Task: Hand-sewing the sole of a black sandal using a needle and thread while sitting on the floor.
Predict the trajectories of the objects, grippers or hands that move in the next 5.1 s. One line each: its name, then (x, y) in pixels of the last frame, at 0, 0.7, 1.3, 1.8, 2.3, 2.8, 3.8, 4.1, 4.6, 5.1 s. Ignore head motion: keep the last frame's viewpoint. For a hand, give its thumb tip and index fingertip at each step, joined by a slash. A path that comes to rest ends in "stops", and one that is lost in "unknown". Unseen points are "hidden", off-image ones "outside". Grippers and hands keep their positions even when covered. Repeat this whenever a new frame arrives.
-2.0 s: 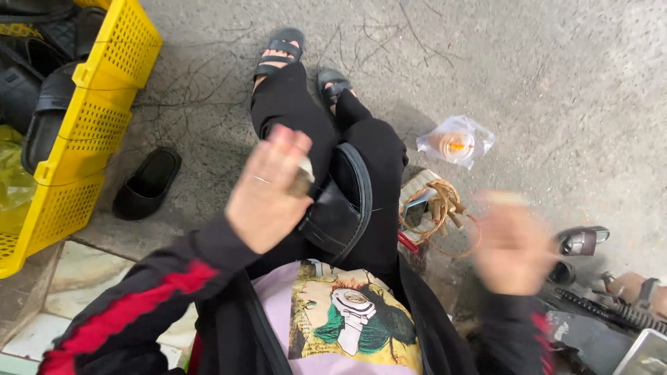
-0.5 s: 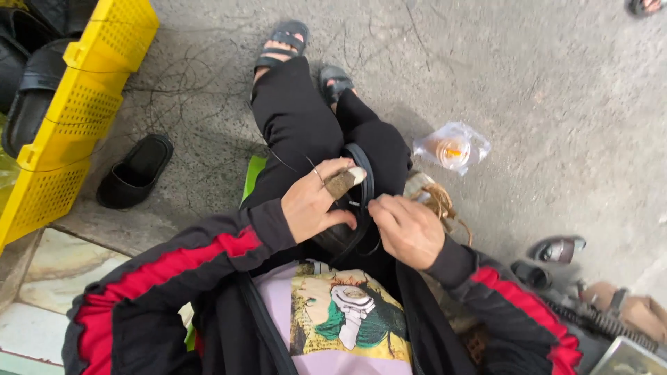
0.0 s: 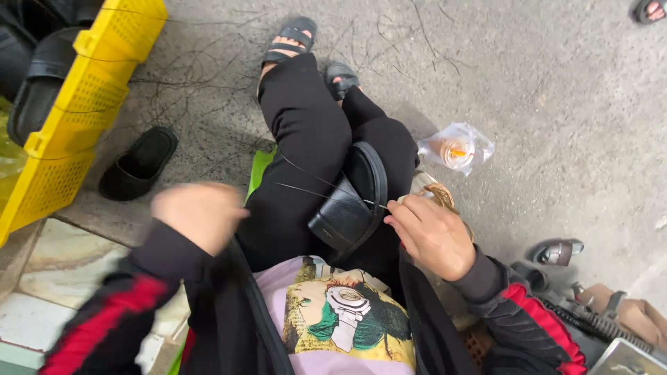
black slide sandal: (351, 203) (353, 189) (363, 198) (352, 202) (360, 201) (355, 206) (355, 206) (355, 206) (363, 207) (362, 185)
wooden-handled sewing awl: (384, 206) (375, 199) (382, 211) (388, 221) (399, 211) (407, 203) (400, 229) (406, 215) (389, 203) (382, 205)
black sewing thread: (304, 185) (291, 177) (291, 168) (287, 180) hidden hidden (360, 178) (332, 176) (293, 174) (294, 172)
left hand: (236, 203)/(222, 212) (351, 227)/(348, 220) (358, 221)/(372, 198) (330, 238)/(326, 232) (351, 224)/(348, 201) (324, 201)/(315, 179) (363, 114)/(365, 127) (345, 185)/(335, 176) (373, 229)/(361, 189) (370, 230)/(359, 222)
right hand: (386, 218)/(389, 204) (380, 209)/(380, 199) (452, 247)/(421, 208) (383, 233)/(380, 220) (416, 226)/(413, 215) (424, 218)/(418, 179) (402, 208)/(378, 189) (401, 227)/(394, 194) (417, 212)/(385, 194) (390, 211)/(381, 196)

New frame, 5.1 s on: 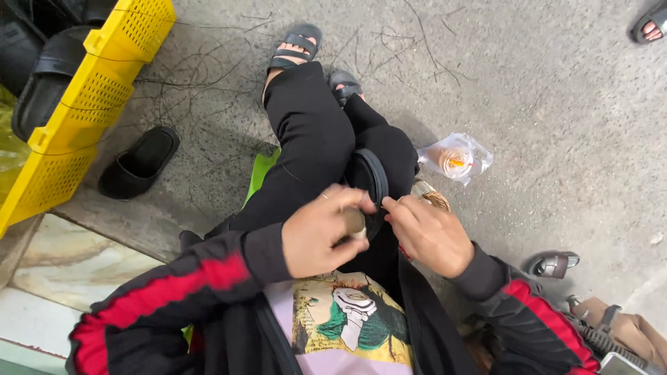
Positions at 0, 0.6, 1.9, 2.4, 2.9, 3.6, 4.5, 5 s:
black slide sandal: (367, 187) (368, 191) (366, 205) (366, 205) (366, 205) (370, 204) (369, 211) (364, 208)
wooden-handled sewing awl: (384, 208) hidden hidden (391, 223) (396, 203) (379, 199) (396, 214) (407, 217)
black sewing thread: (298, 173) (299, 171) (390, 201) (337, 185) (288, 170) hidden hidden hidden
left hand: (372, 232)/(361, 224) (372, 224)/(376, 201) (237, 130)/(237, 96) (363, 126)/(373, 156) (244, 126)/(231, 100) (383, 220)/(360, 190) (375, 214)/(365, 189) (356, 202)/(349, 174)
right hand: (391, 215)/(383, 200) (452, 246)/(425, 212) (623, 216)/(626, 201) (399, 202)/(372, 185) (406, 211)/(393, 194) (384, 207)/(391, 205) (400, 227)/(396, 214) (399, 222)/(397, 216)

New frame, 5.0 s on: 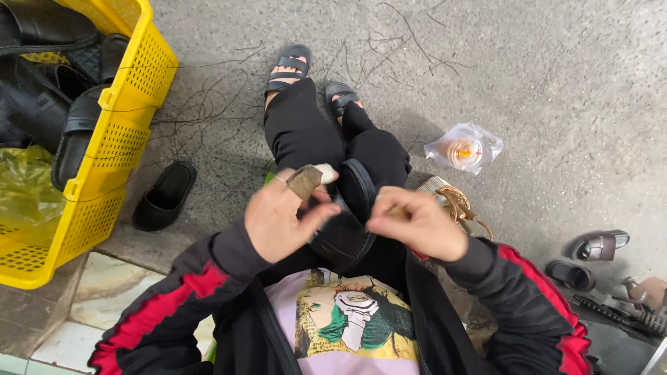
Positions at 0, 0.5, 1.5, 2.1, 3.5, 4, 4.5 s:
black slide sandal: (349, 217) (349, 217) (360, 206) (386, 200) (366, 206) (363, 214) (386, 232)
wooden-handled sewing awl: (396, 214) (433, 197) (477, 215) (421, 281) hidden hidden hidden
black sewing thread: hidden hidden hidden hidden hidden (563, 205) (310, 249)
left hand: (339, 206)/(328, 180) (323, 200)/(314, 175) (369, 270)/(378, 264) (366, 208)/(362, 181) (368, 295)/(387, 278) (364, 293)/(368, 287) outside
right hand: (390, 219)/(386, 213) (472, 184)/(460, 168) (451, 201)/(448, 190) (390, 284)/(423, 240) unknown

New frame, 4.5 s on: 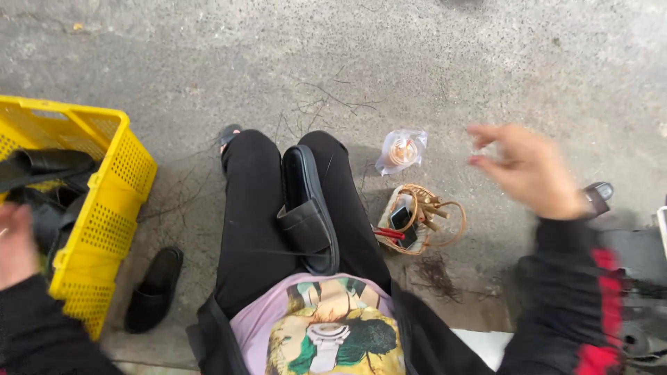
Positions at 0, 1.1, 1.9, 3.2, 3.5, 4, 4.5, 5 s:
wooden-handled sewing awl: hidden hidden (464, 228) (479, 241) (479, 241) (421, 205) (398, 190) (398, 200)
black sewing thread: (255, 251) hidden (183, 253) stops
drink cup in clear plastic bag: (401, 152) (390, 170) (393, 207) (397, 201) (397, 202) (388, 196) (410, 161) (411, 174)
left hand: (1, 219)/(8, 209) (271, 213)/(262, 187) (275, 219)/(268, 195) (272, 219)/(263, 197) (271, 220)/(263, 197) (268, 220)/(260, 197) stops
right hand: (478, 160)/(473, 127) (395, 177)/(400, 176) (432, 241)/(437, 215) (452, 255)/(448, 234) (451, 259)/(447, 233) (426, 207)/(427, 185) (414, 172)/(416, 173) (409, 183)/(415, 187)

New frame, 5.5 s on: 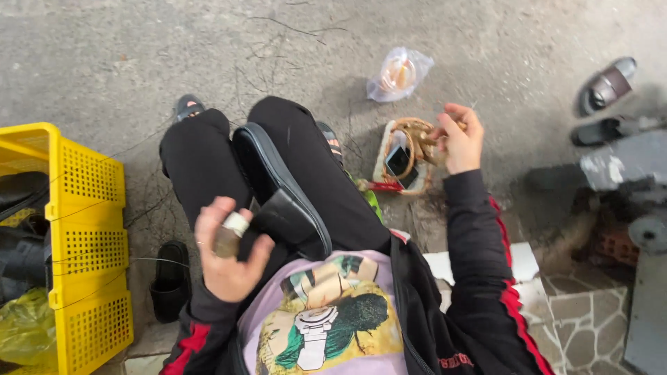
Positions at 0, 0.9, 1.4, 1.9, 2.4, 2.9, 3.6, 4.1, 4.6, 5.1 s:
black slide sandal: (281, 196) (269, 190) (269, 184) (266, 200) (255, 201) (255, 200) (242, 197) (263, 208) (256, 211) (272, 196)
wooden-handled sewing awl: (448, 129) (441, 125) (467, 117) (413, 163) (321, 239) (316, 250) (309, 253) (304, 256) (321, 264) (320, 255)
black sewing thread: (162, 260) hidden hidden (252, 267) (197, 279) (193, 276) (199, 283) (203, 288) (195, 294) (216, 285)
left hand: (268, 235)/(247, 212) (297, 247)/(274, 210) (294, 241)/(277, 206) (231, 275)/(224, 270) (307, 273)/(277, 238) (305, 270)/(272, 235) (281, 271)/(269, 272) (296, 269)/(291, 261) (274, 277)/(271, 261) (308, 264)/(300, 259)
right hand: (444, 116)/(448, 109) (435, 140)/(447, 118) (456, 130)/(474, 112) (361, 231)/(349, 232) (325, 245)/(299, 245) (322, 247)/(292, 250) (301, 239)/(302, 234) (310, 262)/(288, 258) (306, 278)/(303, 278) (308, 263)/(302, 262)

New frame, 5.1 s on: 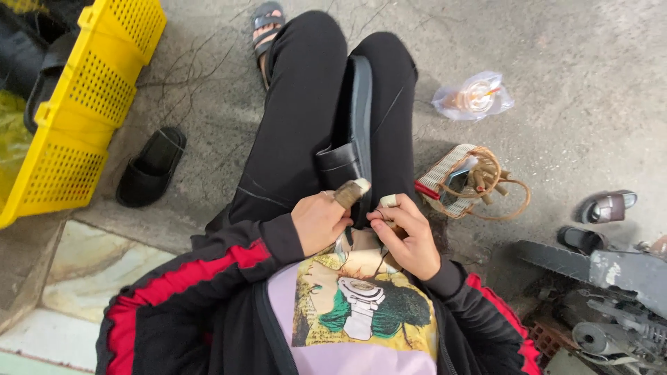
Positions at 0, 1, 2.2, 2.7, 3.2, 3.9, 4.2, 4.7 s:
black slide sandal: (350, 144) (359, 142) (340, 145) (340, 145) (340, 145) (350, 138) (356, 128) (345, 136)
wooden-handled sewing awl: (392, 223) (398, 207) hidden (367, 224) (377, 217) (383, 210) (357, 206) (363, 207)
black sewing thread: (266, 198) (370, 203) hidden hidden hidden (278, 220) (278, 220) (263, 191)
left hand: (353, 226)/(346, 217) (357, 239)/(369, 177) (249, 171)/(239, 117) (334, 197)/(352, 192) (316, 184)/(309, 167) (354, 191)/(363, 163) (368, 185)/(362, 163) (344, 238)/(340, 229)
right hand: (374, 224)/(368, 220) (380, 221)/(386, 218) (574, 171)/(590, 155) (373, 204)/(358, 202) (369, 229)/(359, 202) (390, 214)/(361, 203) (370, 211)/(359, 198) (368, 210)/(361, 198)

